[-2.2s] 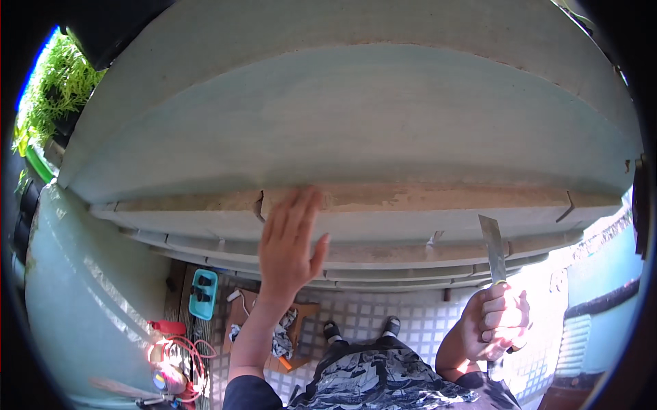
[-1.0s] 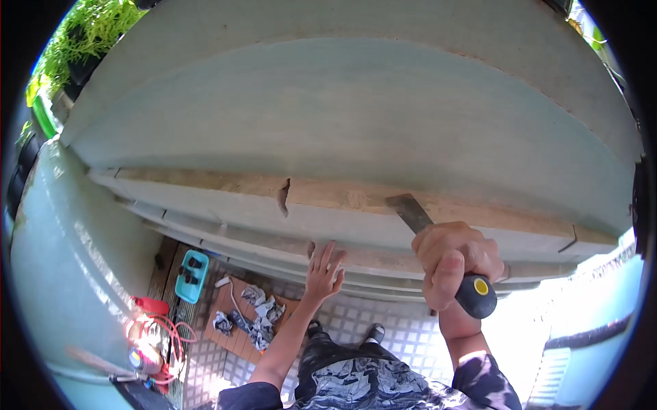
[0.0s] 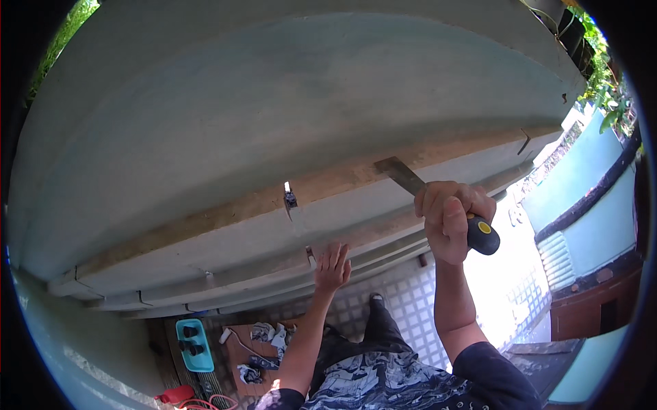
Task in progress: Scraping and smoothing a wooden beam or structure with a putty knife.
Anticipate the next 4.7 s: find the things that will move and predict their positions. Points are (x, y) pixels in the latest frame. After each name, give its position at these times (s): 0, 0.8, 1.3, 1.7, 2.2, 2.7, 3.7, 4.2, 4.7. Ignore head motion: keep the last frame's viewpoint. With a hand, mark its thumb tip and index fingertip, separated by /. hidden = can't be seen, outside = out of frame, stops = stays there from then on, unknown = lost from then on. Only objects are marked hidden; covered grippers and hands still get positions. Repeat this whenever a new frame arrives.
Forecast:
putty knife with black and yellow handle: (431, 198) (457, 197) (474, 193) (465, 194) (468, 185) (466, 179) (475, 185) (466, 186) (473, 192)
left hand: (347, 261)/(344, 245) (341, 261)/(340, 248) (340, 261)/(338, 249) (340, 261)/(339, 248) (341, 261)/(339, 249) (340, 260)/(338, 248) (345, 260)/(339, 246) (334, 237)/(328, 220) (343, 220)/(332, 196)
right hand: (452, 197)/(453, 225) (481, 206)/(465, 230) (500, 209)/(482, 225) (501, 216)/(485, 230) (481, 214)/(481, 224) (493, 200)/(484, 217) (484, 195)/(486, 215) (495, 204)/(480, 220) (485, 209)/(484, 223)

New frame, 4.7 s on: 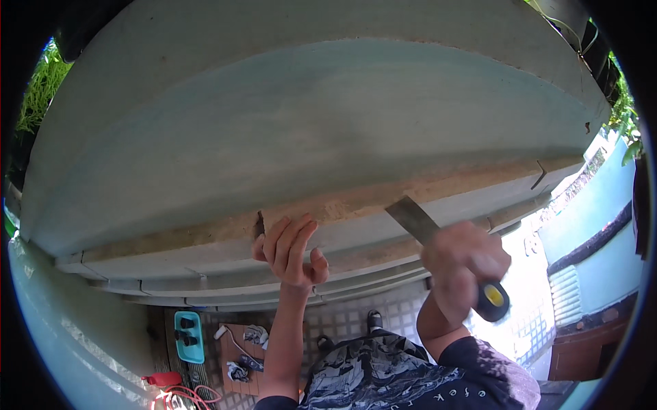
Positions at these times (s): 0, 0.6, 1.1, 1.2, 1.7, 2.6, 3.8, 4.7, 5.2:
putty knife with black and yellow handle: (445, 246) (441, 227) (447, 227) (464, 239) (457, 232) (455, 231) (504, 246) (478, 248) (440, 213)
left hand: (316, 250)/(309, 225) (307, 258)/(311, 226) (308, 260)/(307, 226) (306, 261)/(305, 226) (304, 259)/(306, 225) (303, 258)/(305, 226) (329, 249)/(317, 216) (323, 267)/(287, 244) (308, 287)/(307, 272)
right hand: (449, 272)/(455, 280) (471, 267)/(463, 278) (469, 257)/(455, 273) (490, 280)/(472, 290) (479, 262)/(468, 280) (492, 268)/(480, 275) (532, 283)/(522, 289) (514, 307)/(500, 282) (486, 230)/(470, 236)

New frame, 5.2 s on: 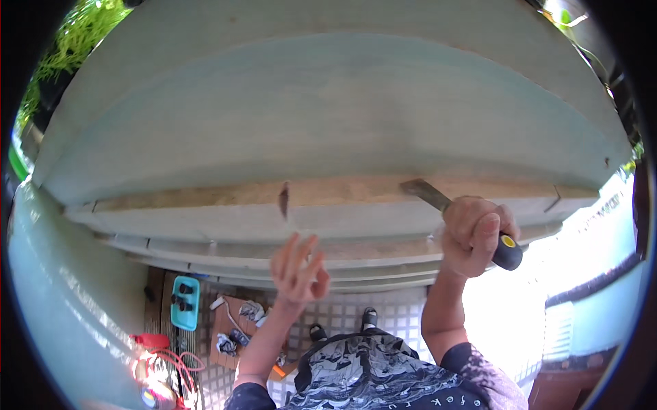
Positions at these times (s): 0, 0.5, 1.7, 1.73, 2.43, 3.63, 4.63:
putty knife with black and yellow handle: (456, 212) (479, 231) (492, 204) (497, 203) (489, 187) (487, 182) (495, 199)
left hand: (317, 266)/(320, 251) (305, 225)/(303, 198) (317, 215)/(310, 196) (317, 214)/(310, 196) (301, 209)/(291, 204) (291, 210)/(287, 203) (289, 205)/(288, 202)
right hand: (496, 235)/(480, 239) (512, 234)/(499, 251) (503, 208)/(515, 197) (511, 202)/(521, 192) (551, 165)/(540, 164) (541, 152)/(535, 159) (547, 213)/(520, 226)

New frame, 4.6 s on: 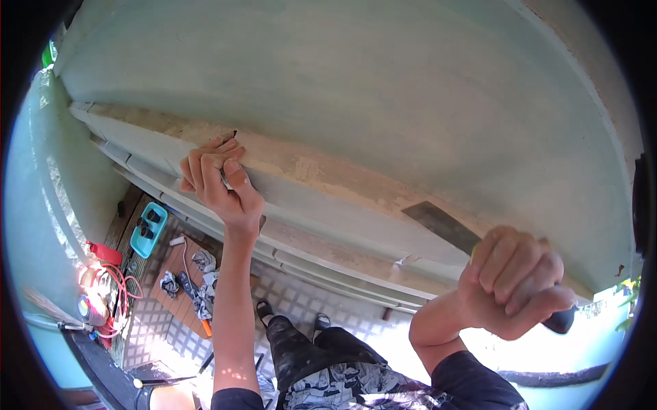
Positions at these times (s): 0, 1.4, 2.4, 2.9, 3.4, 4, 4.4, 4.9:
putty knife with black and yellow handle: (489, 254) (410, 269) (412, 285) (388, 315) (445, 259) (474, 258) (470, 262) (435, 272)
left hand: (231, 157)/(237, 155) (248, 184)/(245, 167) (247, 182)/(245, 166) (248, 183)/(241, 164) (251, 173)/(242, 157) (250, 177)/(242, 159) (253, 177)/(245, 163) (252, 182)/(251, 167)
right hand: (553, 311)/(506, 308) (417, 302)/(386, 331) (402, 284)/(397, 333) (386, 329)/(383, 349) (448, 272)/(444, 303) (526, 319)/(515, 289) (543, 334)/(498, 333) (492, 343)/(442, 352)

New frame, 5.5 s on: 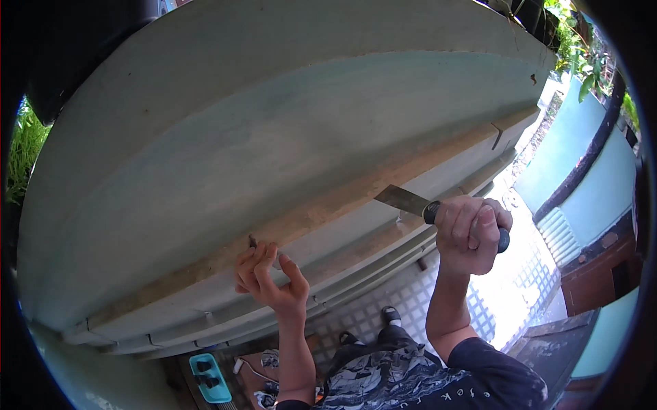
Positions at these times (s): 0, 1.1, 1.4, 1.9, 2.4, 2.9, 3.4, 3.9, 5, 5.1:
putty knife with black and yellow handle: (435, 213) (427, 170) (421, 161) (373, 171) (375, 165) (359, 173) (371, 181) (387, 197) (461, 222) (458, 224)
left hand: (279, 258)/(273, 249) (275, 254)/(268, 246) (272, 257)/(266, 248) (267, 259)/(261, 251) (258, 261)/(255, 253) (238, 260)/(232, 252) (248, 258)/(241, 249) (244, 259)/(236, 249) (341, 234)/(328, 208) (312, 249)/(295, 225)
right hand: (487, 212)/(476, 244) (477, 167)/(452, 156) (445, 166)/(431, 145) (395, 166)/(359, 192) (392, 157)/(362, 185) (363, 177)/(326, 208) (384, 186)/(330, 212) (399, 195)/(348, 206) (471, 238)/(453, 219) (472, 238)/(450, 221)

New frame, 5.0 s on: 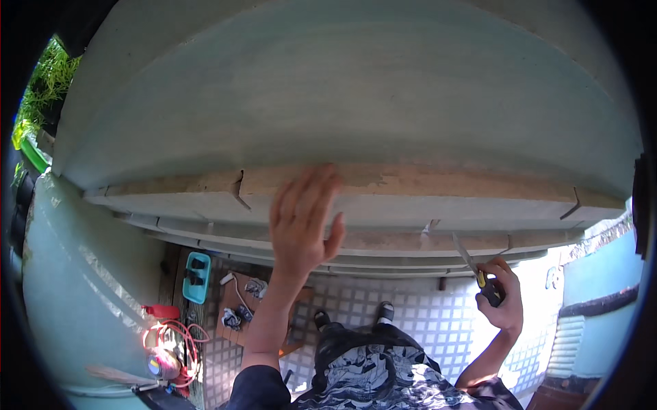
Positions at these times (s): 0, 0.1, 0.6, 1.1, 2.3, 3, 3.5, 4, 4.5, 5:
putty knife with black and yellow handle: (481, 277) (477, 277) (445, 263) (465, 239) (398, 246) (393, 240) (441, 248) (447, 252) (469, 239) (420, 224)
left hand: (339, 215)/(336, 181) (303, 213)/(294, 182) (333, 268)/(332, 247) (344, 230)/(356, 199) (296, 209)/(277, 179) (296, 207)/(276, 181) (300, 207)/(280, 182) (297, 213)/(275, 184) (296, 213)/(274, 182) (301, 210)/(278, 178)
right hand: (479, 300)/(475, 268) (480, 301)/(470, 268) (449, 284)/(447, 252) (460, 266)/(471, 241) (380, 272)/(402, 266) (375, 270)/(396, 274) (439, 375)/(474, 283) (471, 289)/(487, 288) (517, 240)/(518, 261) (438, 210)/(455, 244)

